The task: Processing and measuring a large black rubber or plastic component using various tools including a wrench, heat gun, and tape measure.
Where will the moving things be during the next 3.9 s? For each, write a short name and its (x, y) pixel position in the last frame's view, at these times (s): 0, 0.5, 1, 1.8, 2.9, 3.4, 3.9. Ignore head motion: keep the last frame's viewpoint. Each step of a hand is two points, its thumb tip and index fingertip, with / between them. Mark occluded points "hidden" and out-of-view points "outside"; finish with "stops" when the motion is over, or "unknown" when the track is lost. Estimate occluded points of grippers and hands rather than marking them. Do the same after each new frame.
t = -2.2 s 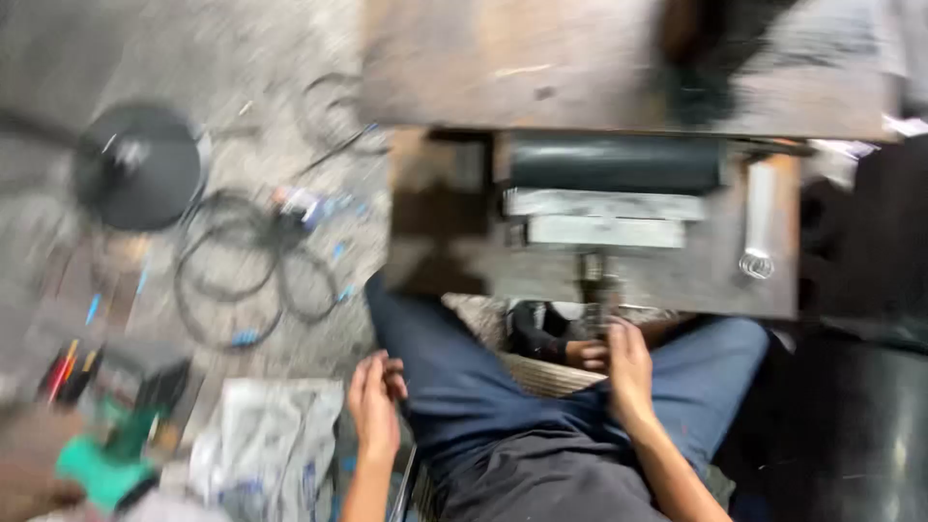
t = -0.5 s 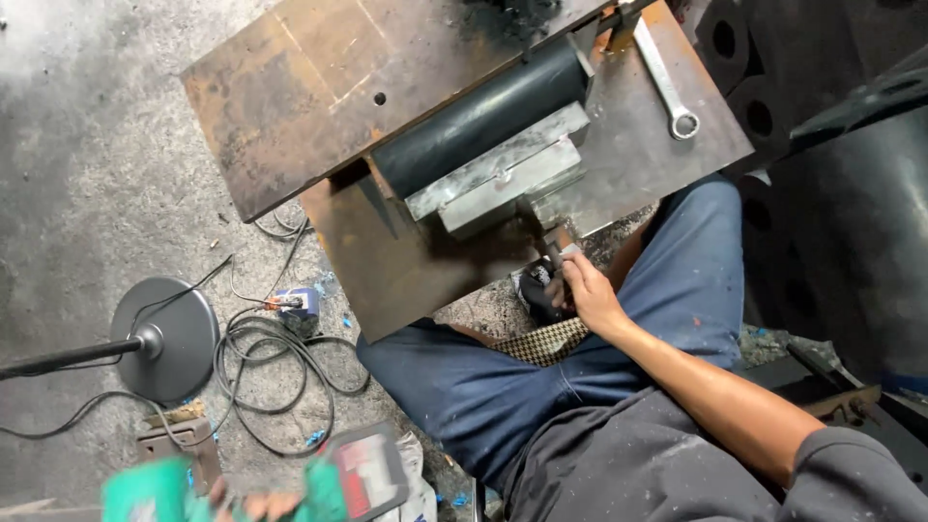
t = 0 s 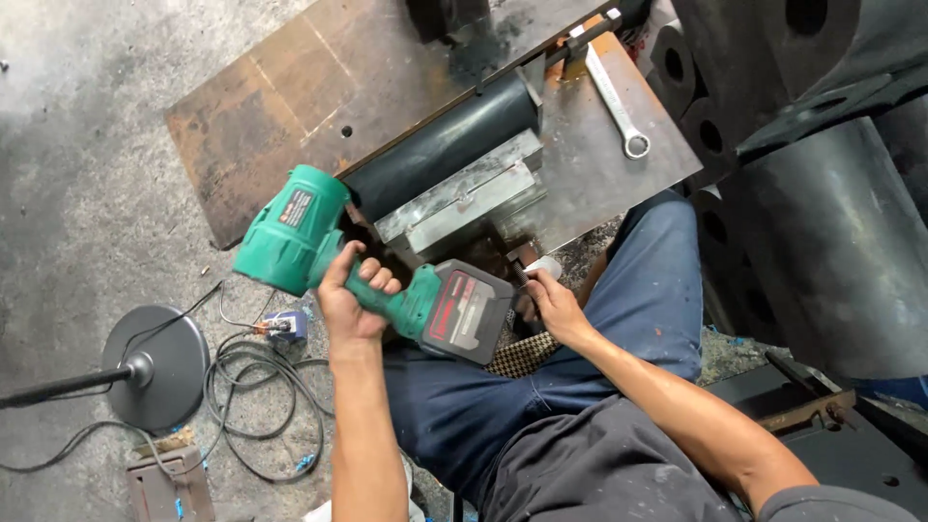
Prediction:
green cordless blower: (355, 276) (449, 269) (485, 261) (562, 179) outside outside outside
long steel clamp screw: (519, 268) hidden hidden hidden (529, 246) (529, 260) (531, 269)
left hand: (348, 249)/(358, 250) (443, 249)/(453, 236) (495, 245)/(489, 236) (512, 196)/(503, 196) outside outside outside
right hand: (529, 282)/(521, 281) (523, 303)/(520, 279) (524, 303)/(517, 283) (525, 289)/(520, 273) (552, 274)/(546, 276) (554, 293)/(547, 293) (554, 298)/(543, 296)

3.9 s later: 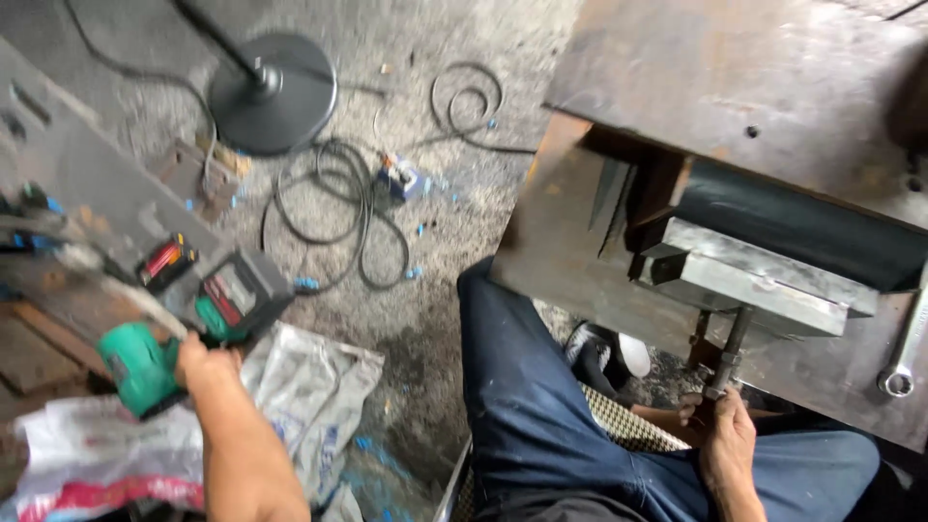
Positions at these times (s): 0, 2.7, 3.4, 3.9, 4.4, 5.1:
green cordless blower: (186, 341) hidden (351, 394) (351, 394) hidden hidden
silver combination wrench: (912, 334) (912, 334) (906, 308) outside outside outside
long steel clamp screw: (729, 352) hidden (737, 327) (843, 347) outside (840, 365)
left hand: (191, 316)/(202, 317) (684, 329)/(663, 342) (731, 352)/(702, 372) (837, 405)/(803, 368) outside (803, 379)/(779, 389)
right hand: (731, 394)/(710, 380) (693, 347)/(698, 348) (892, 346)/outside (900, 348)/outside (906, 359)/outside outside

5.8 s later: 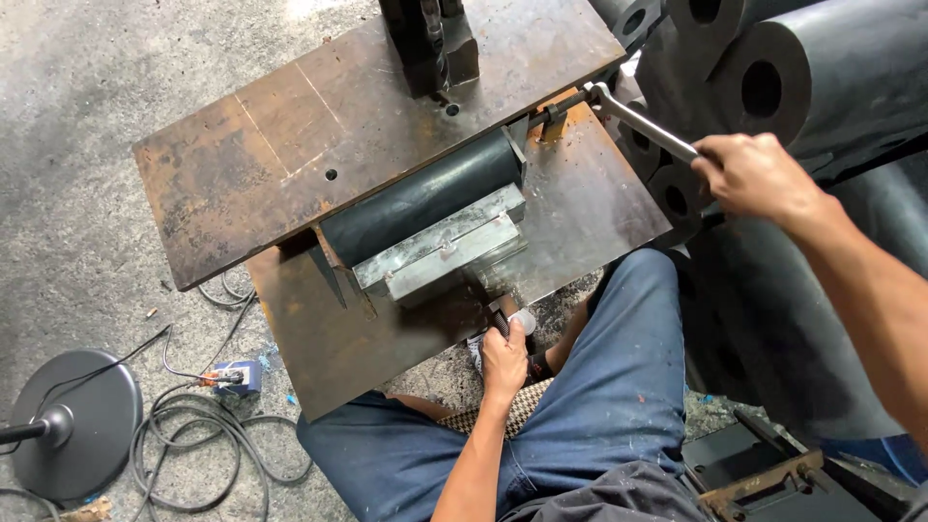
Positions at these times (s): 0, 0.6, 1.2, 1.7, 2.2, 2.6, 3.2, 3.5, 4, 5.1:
silver combination wrench: (667, 142) (674, 89) (626, 151) (606, 149) (680, 125) (675, 96) (633, 156) (622, 153) (687, 99) (647, 152)
right hand: (695, 161)/(694, 154) (682, 96)/(696, 104) (639, 206)/(648, 163) (610, 180)/(616, 153) (670, 126)/(653, 106) (651, 103)/(640, 98) (635, 156)/(631, 144) (629, 170)/(630, 149) (662, 109)/(656, 101) (651, 168)/(650, 154)

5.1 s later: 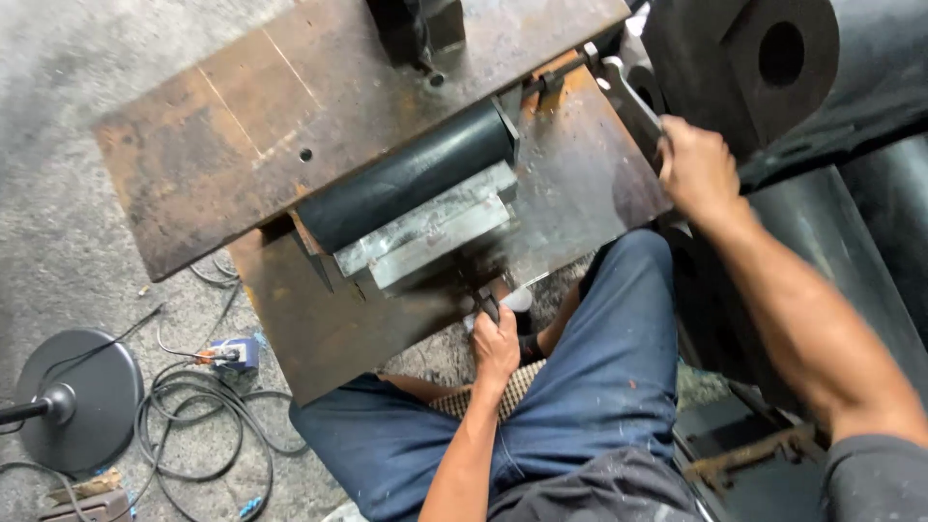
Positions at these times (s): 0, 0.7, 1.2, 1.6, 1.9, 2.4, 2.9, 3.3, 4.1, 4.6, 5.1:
silver combination wrench: (657, 126) (689, 55) (623, 116) (660, 115) (705, 72) (633, 119) (623, 160) (610, 144) stops
left hand: (505, 305)/(502, 312) (505, 304)/(507, 321) (502, 305)/(496, 320) (505, 303)/(500, 319) (509, 301)/(508, 320) (505, 300)/(499, 307) (495, 299)/(461, 285) (468, 166)/(459, 176) (456, 160)/(449, 184) stops
right hand: (661, 144)/(660, 128) (661, 67)/(655, 55) (635, 154)/(638, 128) (670, 137)/(673, 121) (698, 83)/(692, 79) (647, 163)/(645, 141) (633, 197)/(640, 167) (598, 65)/(598, 91) (580, 52)/(584, 94) (584, 62)/(576, 81) (596, 51)/(589, 71)

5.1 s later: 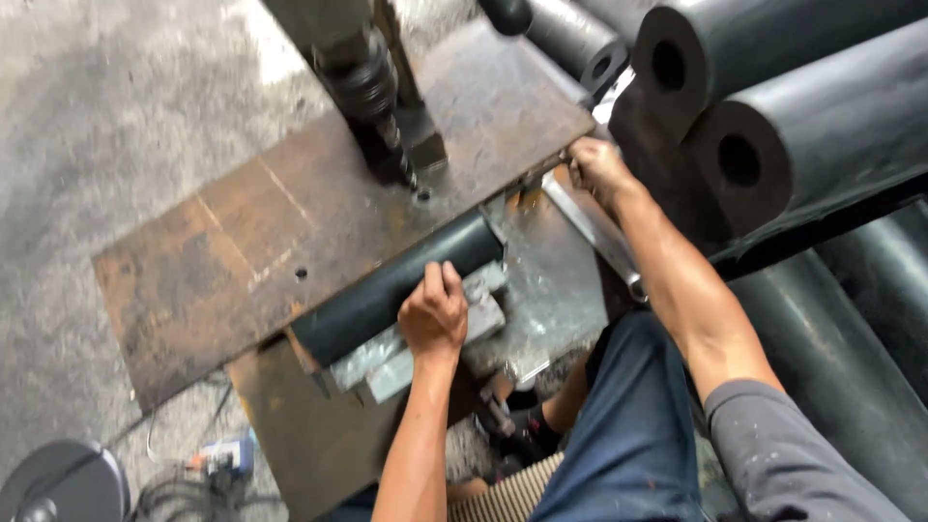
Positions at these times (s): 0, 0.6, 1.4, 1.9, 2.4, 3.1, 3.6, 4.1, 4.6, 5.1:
silver combination wrench: (594, 236) (594, 236) (594, 236) (594, 236) (594, 236) (594, 236) (594, 236) (594, 236) (572, 225) (616, 269)
steel end plate with square tube: (496, 219) (496, 219) (496, 219) (487, 216) (515, 260) (531, 225) (490, 94) (490, 120) stops
left hand: (445, 262)/(440, 282) (442, 261)/(437, 280) (439, 261)/(437, 279) (444, 261)/(440, 279) (442, 262)/(439, 281) (440, 262)/(438, 279) (438, 260)/(435, 276) (436, 259)/(432, 277) (436, 260)/(431, 279) (428, 356)/(428, 351)
right hand: (566, 137)/(561, 154) (556, 138)/(554, 152) (572, 144)/(560, 134) (505, 209)/(505, 190) (530, 261)/(523, 222) (569, 207)/(577, 172) (530, 60)/(553, 68) (558, 130)/(556, 162) (564, 201)/(575, 183) (622, 281)/(639, 261)

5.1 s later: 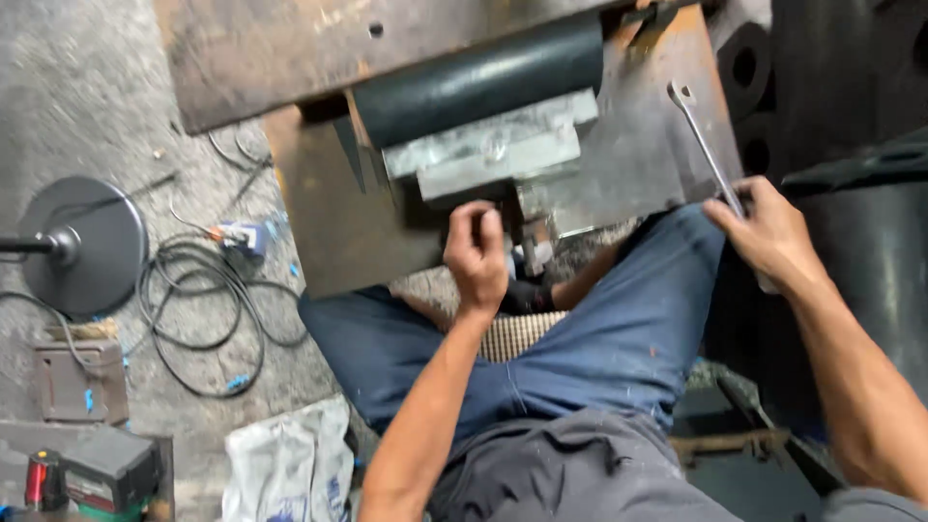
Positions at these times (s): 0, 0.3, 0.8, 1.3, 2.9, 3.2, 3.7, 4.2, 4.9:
silver combination wrench: (721, 181) (619, 323) (559, 321) (526, 319) hidden (433, 450) (406, 436) (653, 327) (664, 285)
long steel clamp screw: (522, 239) (522, 239) (485, 258) (480, 260) (472, 275) (416, 304) (420, 321) (500, 258) (525, 260)
left hand: (493, 212)/(491, 210) (492, 282)/(513, 278) (486, 279)/(517, 279) (497, 272)/(525, 276) (515, 271)/(547, 288) (526, 270)/(552, 280) (517, 270)/(543, 280) (493, 271)/(547, 267) (500, 268)/(552, 264)
right hand: (708, 206)/(733, 193) (687, 328)/(696, 311) (666, 302)/(669, 285) (643, 300)/(649, 282) unknown

